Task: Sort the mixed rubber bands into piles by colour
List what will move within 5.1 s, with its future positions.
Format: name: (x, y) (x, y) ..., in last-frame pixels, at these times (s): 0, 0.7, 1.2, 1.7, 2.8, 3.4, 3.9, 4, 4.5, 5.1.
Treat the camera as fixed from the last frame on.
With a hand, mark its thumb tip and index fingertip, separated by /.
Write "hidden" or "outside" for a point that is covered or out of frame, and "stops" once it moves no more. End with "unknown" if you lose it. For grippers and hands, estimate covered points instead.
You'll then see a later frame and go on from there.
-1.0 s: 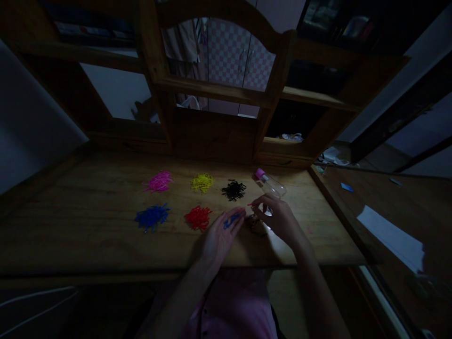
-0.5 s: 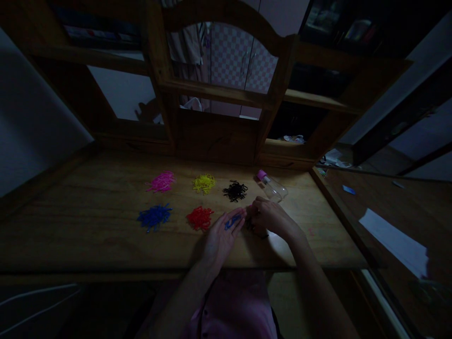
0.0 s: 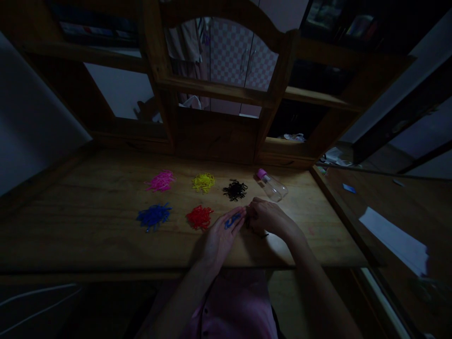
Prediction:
bunch of blue rubber bands: (232, 220) (231, 220) (193, 216) (155, 213) hidden hidden hidden hidden hidden hidden
left hand: (228, 215)/(238, 209) (228, 215)/(235, 209) (189, 210)/(193, 206) (152, 207)/(159, 200) (252, 233)/(251, 233) (244, 227)/(241, 223) (241, 227)/(241, 223) (240, 227)/(241, 223) stops
right hand: (255, 218)/(253, 217) (247, 211)/(239, 209) (274, 209)/(267, 205) (277, 211)/(272, 207) (271, 217)/(271, 208) (263, 220)/(261, 220) (269, 216)/(265, 209) (265, 218)/(263, 211) (264, 225)/(259, 222) (265, 224)/(263, 224)

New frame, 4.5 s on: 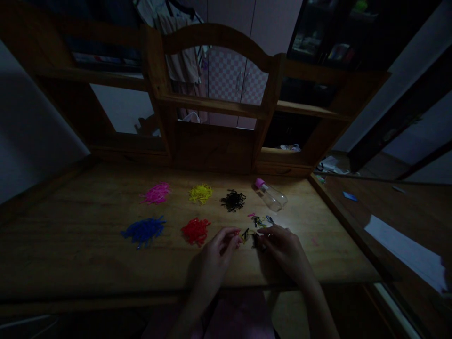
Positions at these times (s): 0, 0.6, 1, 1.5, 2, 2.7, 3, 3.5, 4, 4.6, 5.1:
bunch of red rubber bands: (237, 235) (236, 236) (237, 240) (192, 234) hidden hidden hidden hidden hidden hidden hidden
left hand: (238, 237)/(240, 233) (236, 237)/(239, 231) (238, 238)/(239, 233) (189, 234)/(191, 230) (177, 233)/(181, 228) (181, 235)/(184, 229) (181, 235)/(185, 229) (186, 238)/(191, 233) (243, 237)/(242, 235) (241, 242)/(248, 242) (252, 232)/(252, 232)
right hand: (264, 236)/(259, 233) (265, 235)/(263, 236) (260, 235)/(258, 231) (211, 233)/(203, 228) (280, 230)/(277, 223) (274, 235)/(271, 228) (287, 229)/(287, 220) (267, 238)/(261, 234) (267, 237)/(267, 235) (266, 234)/(265, 234) (271, 234)/(269, 234)

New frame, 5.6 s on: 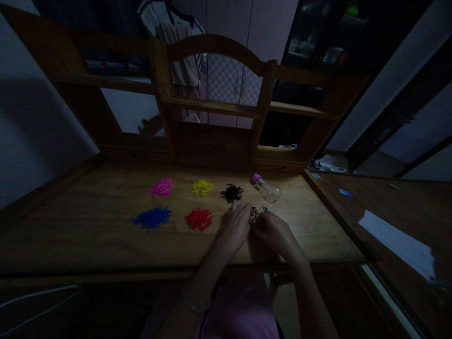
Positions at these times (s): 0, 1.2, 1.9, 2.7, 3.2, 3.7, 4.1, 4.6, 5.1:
bunch of yellow rubber bands: hidden (236, 222) (236, 223) (236, 223) (236, 223) (236, 224) (237, 224) (236, 226) (228, 230)
left hand: (247, 217)/(254, 216) (235, 223)/(237, 220) (235, 223)/(237, 220) (235, 223)/(237, 219) (235, 224)/(237, 220) (236, 224)/(238, 220) (237, 224)/(239, 220) (231, 224)/(237, 221) (222, 221)/(230, 215)
right hand: (258, 225)/(259, 226) (262, 220)/(261, 218) (258, 225)/(255, 220) (272, 213)/(271, 210) (267, 217)/(264, 212) (264, 217)/(263, 214) (269, 214)/(268, 211) (244, 228)/(240, 224) (249, 222)/(244, 220)

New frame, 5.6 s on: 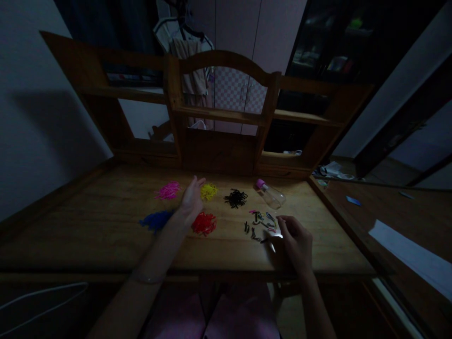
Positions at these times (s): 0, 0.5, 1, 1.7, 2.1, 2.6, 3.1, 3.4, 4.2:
left hand: (196, 177)/(206, 178) (250, 209)/(257, 208) (267, 215)/(267, 213) (277, 224)/(278, 224) (275, 218)/(277, 218) (210, 182)/(209, 180) (259, 215)/(259, 216) (260, 215)/(260, 216) (203, 185)/(202, 185)
right hand: (281, 221)/(278, 221) (295, 221)/(292, 218) stops

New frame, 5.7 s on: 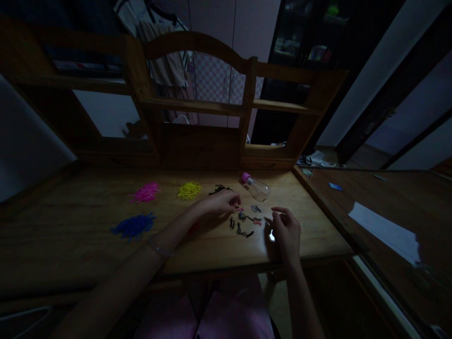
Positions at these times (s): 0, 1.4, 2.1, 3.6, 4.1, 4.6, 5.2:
left hand: (236, 210)/(241, 206) (218, 199)/(218, 200) (188, 189)/(189, 187) (191, 184)/(191, 183) (240, 223)/(243, 222) (241, 223)/(243, 222) (243, 218)/(248, 218)
right hand: (276, 214)/(273, 211) (276, 214)/(272, 211) (275, 214)/(272, 212) (275, 213)/(272, 212) (262, 219)/(258, 208) (264, 219)/(259, 216) (258, 222)/(252, 212)

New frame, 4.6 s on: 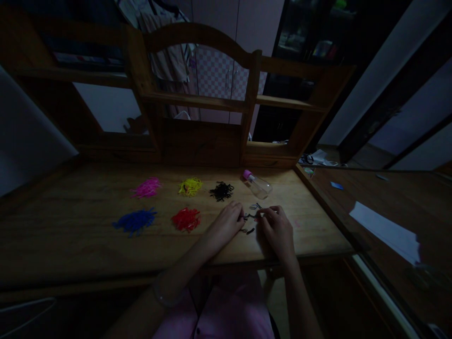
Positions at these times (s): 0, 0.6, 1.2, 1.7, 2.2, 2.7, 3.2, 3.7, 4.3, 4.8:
blue rubber band: (243, 215) (246, 214) (252, 214) (260, 207) stops
left hand: (242, 220)/(244, 219) (244, 215)/(249, 214) (247, 215)/(250, 215) (239, 217)/(243, 220) (250, 207)/(253, 206) (249, 207)/(251, 207) (256, 206)/(256, 205) (240, 226)/(240, 215) (248, 225)/(255, 226) unknown

